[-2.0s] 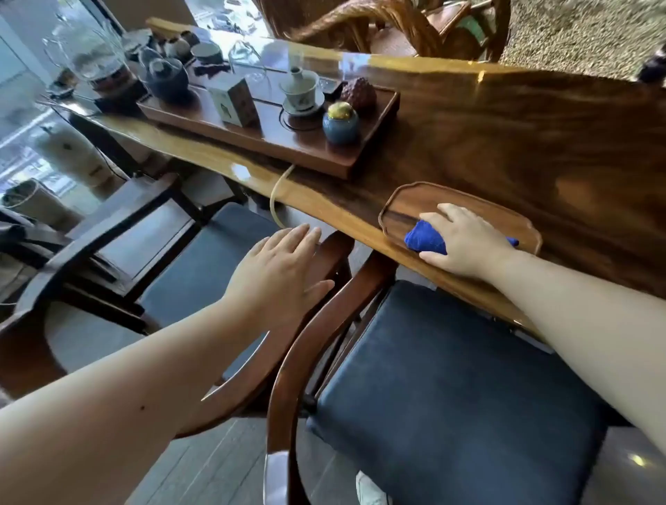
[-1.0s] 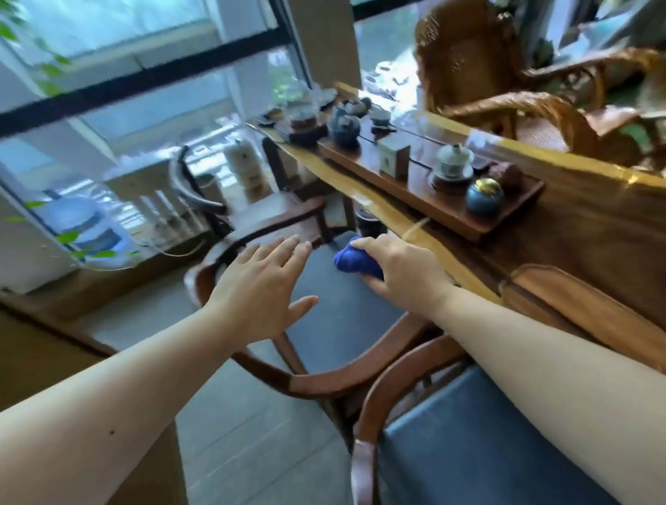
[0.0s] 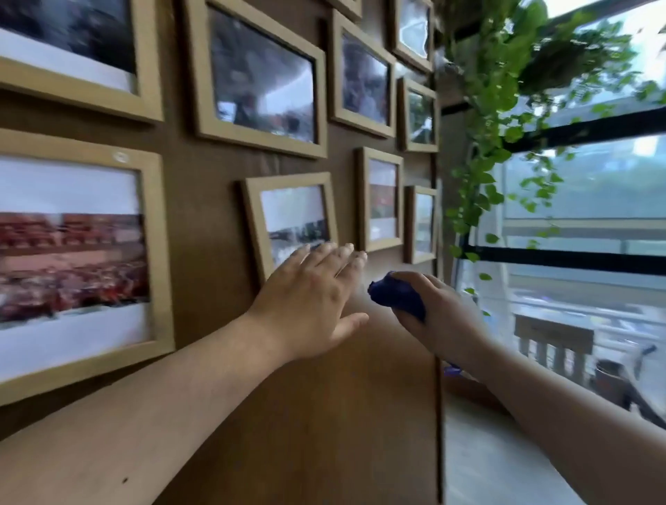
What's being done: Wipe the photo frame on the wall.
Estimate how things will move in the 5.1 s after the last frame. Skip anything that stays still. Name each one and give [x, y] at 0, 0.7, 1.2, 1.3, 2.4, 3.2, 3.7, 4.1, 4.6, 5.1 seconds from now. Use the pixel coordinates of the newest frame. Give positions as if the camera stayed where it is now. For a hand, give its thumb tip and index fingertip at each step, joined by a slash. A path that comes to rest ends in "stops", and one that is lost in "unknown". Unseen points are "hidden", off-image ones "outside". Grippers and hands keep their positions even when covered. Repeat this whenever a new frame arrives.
blue rag: [398, 295] [297, 203] [324, 202] [313, 209] [303, 282] [308, 218] outside outside [97, 210] [121, 249]
left hand: [373, 312]/[365, 245] [284, 232]/[278, 165] [274, 239]/[272, 169] [273, 239]/[272, 169] [273, 241]/[273, 170] [261, 233]/[252, 151] outside outside outside outside
right hand: [393, 310]/[390, 276] [294, 212]/[295, 183] [325, 213]/[326, 197] [311, 220]/[312, 202] [309, 294]/[297, 280] [312, 232]/[307, 214] [7, 208]/outside outside [98, 226]/[95, 192] [123, 268]/[124, 241]

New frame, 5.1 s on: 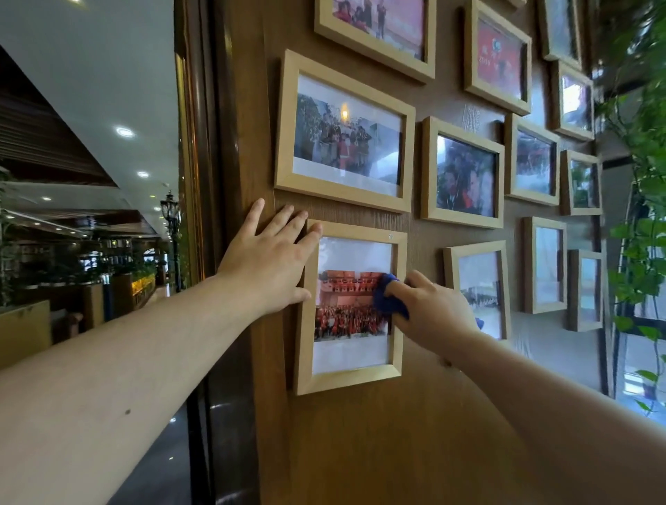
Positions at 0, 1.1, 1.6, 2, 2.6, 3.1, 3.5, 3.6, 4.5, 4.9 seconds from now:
blue rag: [388, 297] [384, 353] [376, 210] [330, 96] [396, 137] [382, 151] [313, 161] [330, 166] [454, 157] [457, 148]
left hand: [319, 287]/[324, 213] [318, 286]/[323, 213] [320, 221]/[310, 163] [323, 186]/[280, 107] [321, 178]/[285, 116] [319, 182]/[283, 112] [321, 184]/[283, 115] [320, 186]/[282, 115] [432, 183]/[414, 117] [454, 198]/[442, 135]
right hand: [390, 310]/[388, 291] [390, 364]/[379, 348] [376, 223]/[372, 197] [318, 97]/[327, 83] [395, 137]/[401, 122] [378, 156]/[380, 136] [311, 176]/[306, 152] [329, 183]/[323, 159] [452, 162]/[453, 147] [456, 150]/[457, 133]

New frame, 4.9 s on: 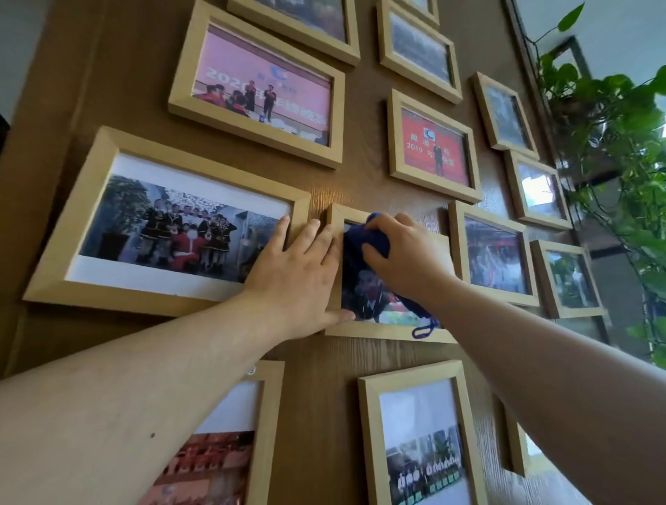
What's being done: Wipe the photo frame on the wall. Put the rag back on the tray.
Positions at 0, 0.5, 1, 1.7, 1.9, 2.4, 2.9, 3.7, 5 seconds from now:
blue rag: [367, 239] [424, 254] [372, 260] [385, 293] [431, 307] [415, 313] [437, 308] outside hidden
left hand: [358, 307]/[340, 225] [356, 314]/[343, 231] [357, 323]/[340, 234] [357, 323]/[339, 234] [357, 323]/[339, 234] [358, 323]/[338, 235] [361, 321]/[343, 238] outside/[535, 417] unknown
right hand: [364, 243]/[367, 221] [425, 258]/[427, 240] [372, 272]/[370, 246] [387, 309]/[384, 283] [433, 315]/[435, 293] [417, 329]/[410, 306] [436, 317]/[432, 293] outside unknown

